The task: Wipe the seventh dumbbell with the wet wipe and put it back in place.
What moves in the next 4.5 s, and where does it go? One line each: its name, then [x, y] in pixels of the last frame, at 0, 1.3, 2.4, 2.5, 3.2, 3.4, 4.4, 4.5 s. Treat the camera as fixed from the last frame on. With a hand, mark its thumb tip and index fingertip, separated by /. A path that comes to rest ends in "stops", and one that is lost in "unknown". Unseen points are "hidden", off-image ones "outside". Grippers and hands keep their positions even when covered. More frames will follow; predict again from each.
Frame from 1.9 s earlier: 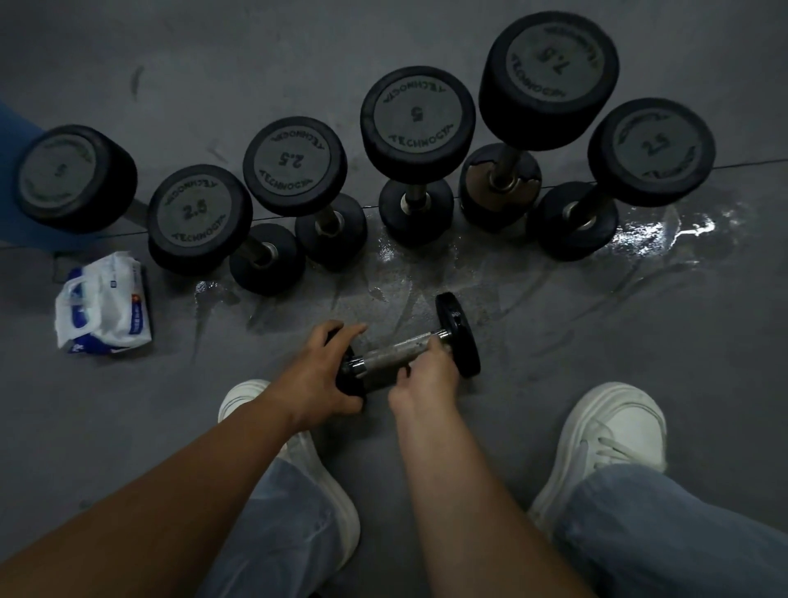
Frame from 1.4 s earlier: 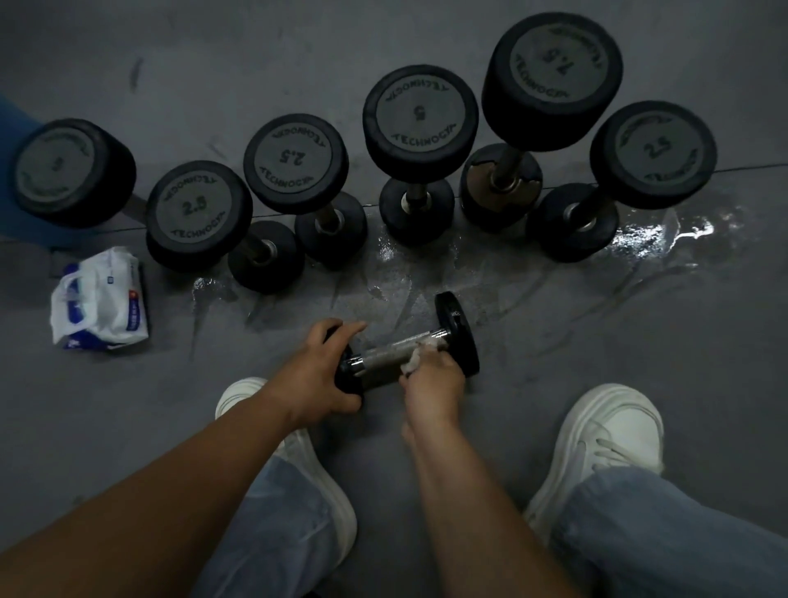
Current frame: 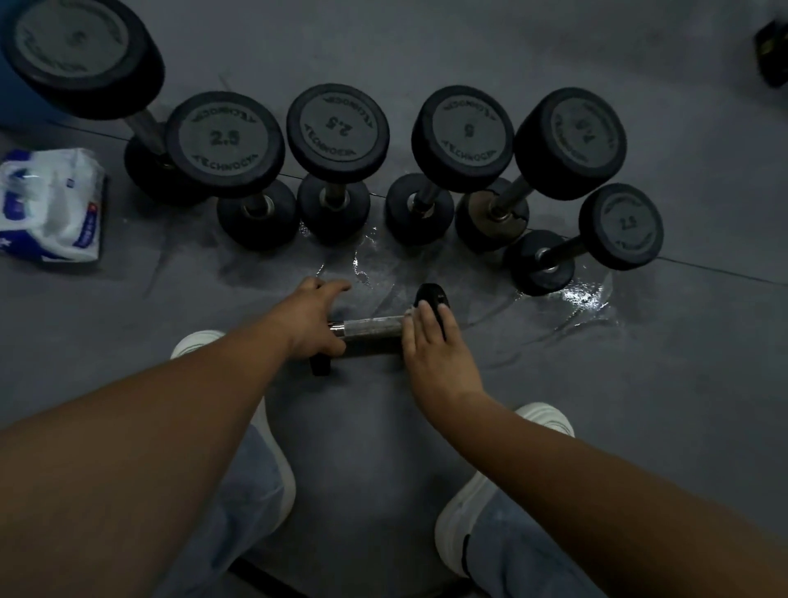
small black dumbbell with chrome handle: [376, 328] [374, 312] stops
crumpled white wet wipe: [411, 314] hidden hidden hidden hidden hidden [404, 290] [402, 289]
left hand: [340, 348]/[348, 280] [328, 344]/[328, 266] [337, 341]/[336, 270] [335, 339]/[335, 268] [335, 339]/[338, 271] [334, 336]/[338, 273] stops
right hand: [409, 354]/[407, 305] [419, 305]/[417, 294] [426, 311]/[424, 308] [413, 309]/[411, 309] [407, 294]/[401, 276] [409, 294]/[401, 276] [400, 309]/[394, 299] [396, 311]/[386, 297]

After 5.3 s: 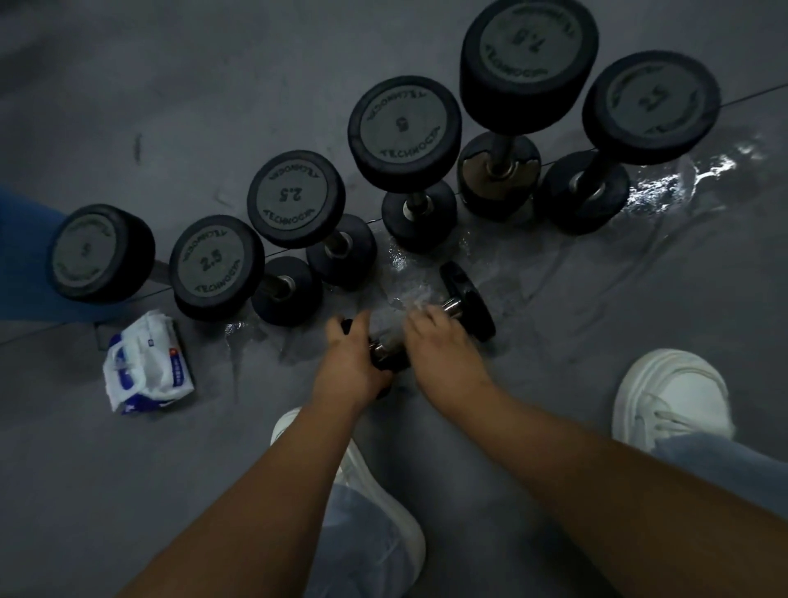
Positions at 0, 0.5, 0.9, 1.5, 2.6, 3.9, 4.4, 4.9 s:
small black dumbbell with chrome handle: [414, 329] [413, 328] [414, 329] [429, 346] [431, 334] stops
crumpled white wet wipe: [416, 306] [416, 296] [402, 311] [434, 312] hidden [393, 347] [418, 333] [413, 324]
left hand: [390, 373]/[369, 311] [389, 374]/[367, 311] [384, 367]/[364, 304] [395, 394]/[375, 308] [411, 389]/[365, 318] [411, 386]/[368, 313] [406, 385]/[368, 314] [392, 360]/[359, 306]
right hand: [422, 350]/[411, 333] [411, 336]/[402, 316] [402, 338]/[402, 319] [438, 365]/[431, 335] [403, 349]/[400, 341] [404, 346]/[398, 343] [435, 342]/[415, 327] [428, 343]/[407, 324]

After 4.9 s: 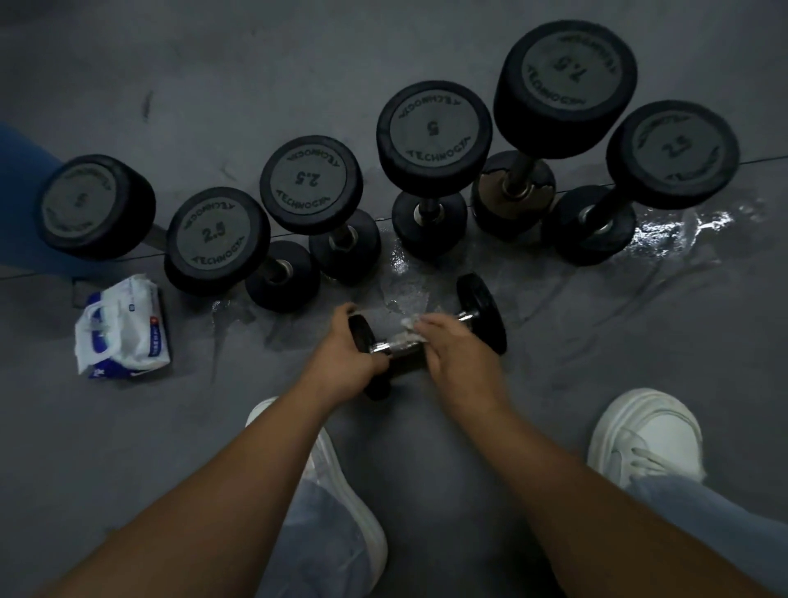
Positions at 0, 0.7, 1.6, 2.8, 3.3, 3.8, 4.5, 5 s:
small black dumbbell with chrome handle: [424, 335] [427, 331] [422, 322] [428, 329] [428, 328] [429, 320] [427, 321] [428, 345]
crumpled white wet wipe: [411, 328] [414, 322] [417, 347] [411, 319] [401, 341] [389, 344] [406, 327] [427, 328]
left hand: [384, 362]/[358, 302] [386, 381]/[364, 302] [388, 367]/[365, 292] [388, 361]/[365, 295] [404, 377]/[363, 296] [396, 367]/[362, 293] [395, 369]/[362, 291] [387, 348]/[356, 293]
right hand: [423, 350]/[405, 328] [412, 326]/[404, 320] [424, 353]/[418, 352] [419, 326]/[413, 321] [413, 348]/[404, 346] [399, 351]/[394, 349] [414, 328]/[409, 325] [438, 342]/[434, 325]

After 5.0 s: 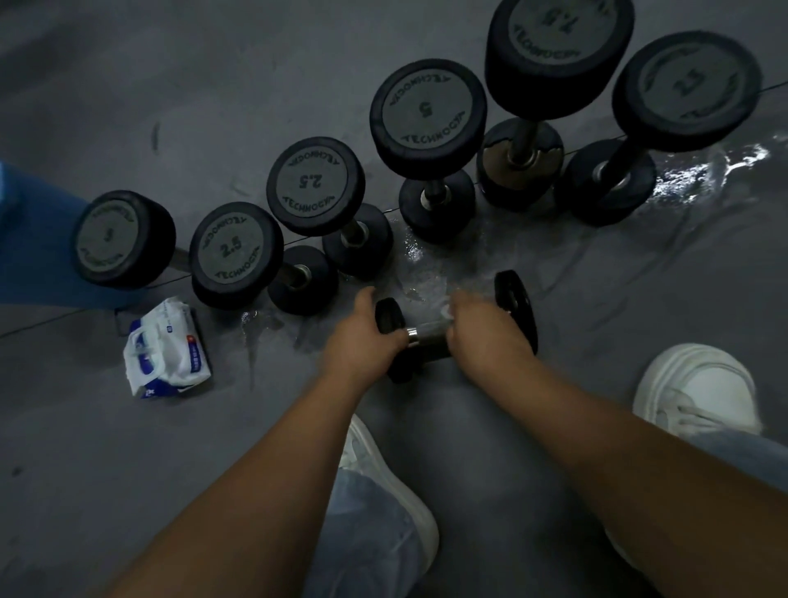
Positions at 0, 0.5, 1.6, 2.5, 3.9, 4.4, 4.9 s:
small black dumbbell with chrome handle: [451, 328] [452, 316] [452, 313] [449, 328] [455, 337] [445, 310] [441, 307]
crumpled white wet wipe: [448, 311] [422, 309] [452, 299] [459, 322] [434, 338] [447, 307] [440, 286]
left hand: [410, 336]/[373, 286] [409, 359]/[380, 283] [408, 353]/[380, 279] [436, 365]/[382, 304] [418, 356]/[379, 311] [418, 366]/[375, 291] [405, 346]/[371, 286]
right hand: [460, 323]/[455, 307] [429, 328]/[417, 318] [459, 298]/[456, 289] [470, 319]/[462, 316] [455, 335]/[442, 336] [462, 313]/[442, 284] [456, 315]/[434, 289]

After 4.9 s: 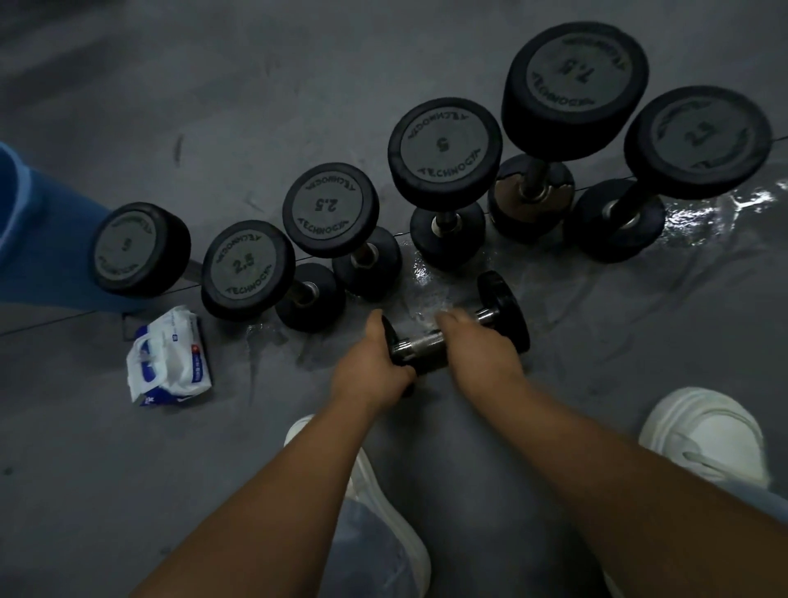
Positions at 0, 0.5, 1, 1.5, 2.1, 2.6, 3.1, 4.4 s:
crumpled white wet wipe: [446, 313] [433, 319] [429, 315] [439, 339] [405, 343] [413, 348] [415, 328] [411, 313]
left hand: [408, 372]/[377, 308] [415, 392]/[376, 314] [408, 380]/[375, 306] [422, 409]/[376, 324] [412, 390]/[374, 313] [412, 384]/[379, 324] [420, 392]/[370, 333] [394, 391]/[374, 309]
right hand: [460, 343]/[440, 316] [446, 384]/[421, 326] [444, 354]/[428, 315] [432, 359]/[419, 338] [414, 362]/[404, 347] [419, 368]/[406, 346] [437, 385]/[407, 342] [431, 363]/[406, 325]

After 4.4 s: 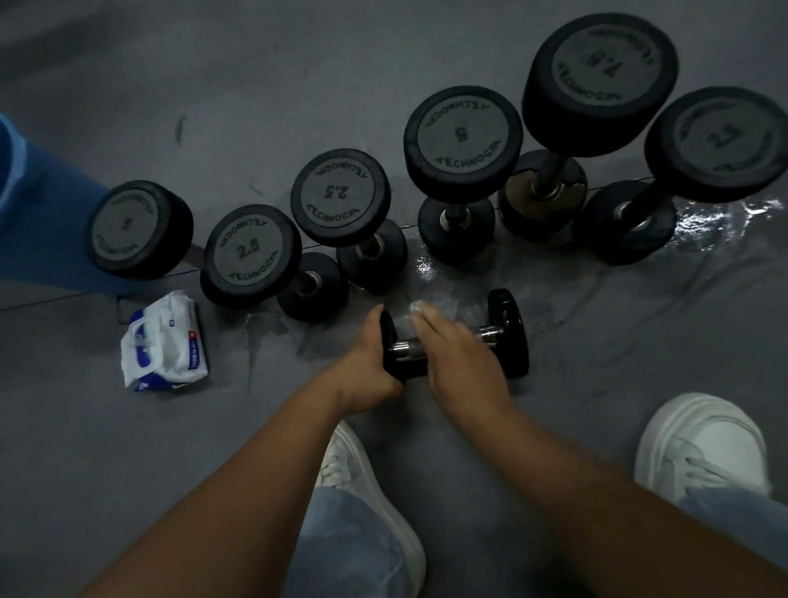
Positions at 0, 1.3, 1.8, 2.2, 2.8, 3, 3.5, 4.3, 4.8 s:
small black dumbbell with chrome handle: [449, 343] [448, 340] [447, 338] [445, 336] [444, 333] [445, 336] [442, 336] [558, 315] [652, 339]
crumpled white wet wipe: [417, 307] [417, 315] [415, 357] [429, 352] [445, 373] [477, 350] [428, 338] [664, 276] [767, 315]
left hand: [397, 386]/[379, 302] [400, 380]/[382, 302] [403, 377]/[381, 299] [404, 369]/[381, 294] [397, 348]/[369, 299] [399, 355]/[367, 302] [406, 362]/[370, 304] [600, 345]/[628, 253] [700, 400]/[724, 293]
right hand: [436, 359]/[412, 319] [433, 336]/[421, 326] [424, 362]/[421, 362] [442, 366]/[432, 360] [440, 378]/[440, 371] [468, 354]/[470, 346] [445, 345]/[434, 333] [705, 308]/[678, 277] [768, 397]/[766, 330]

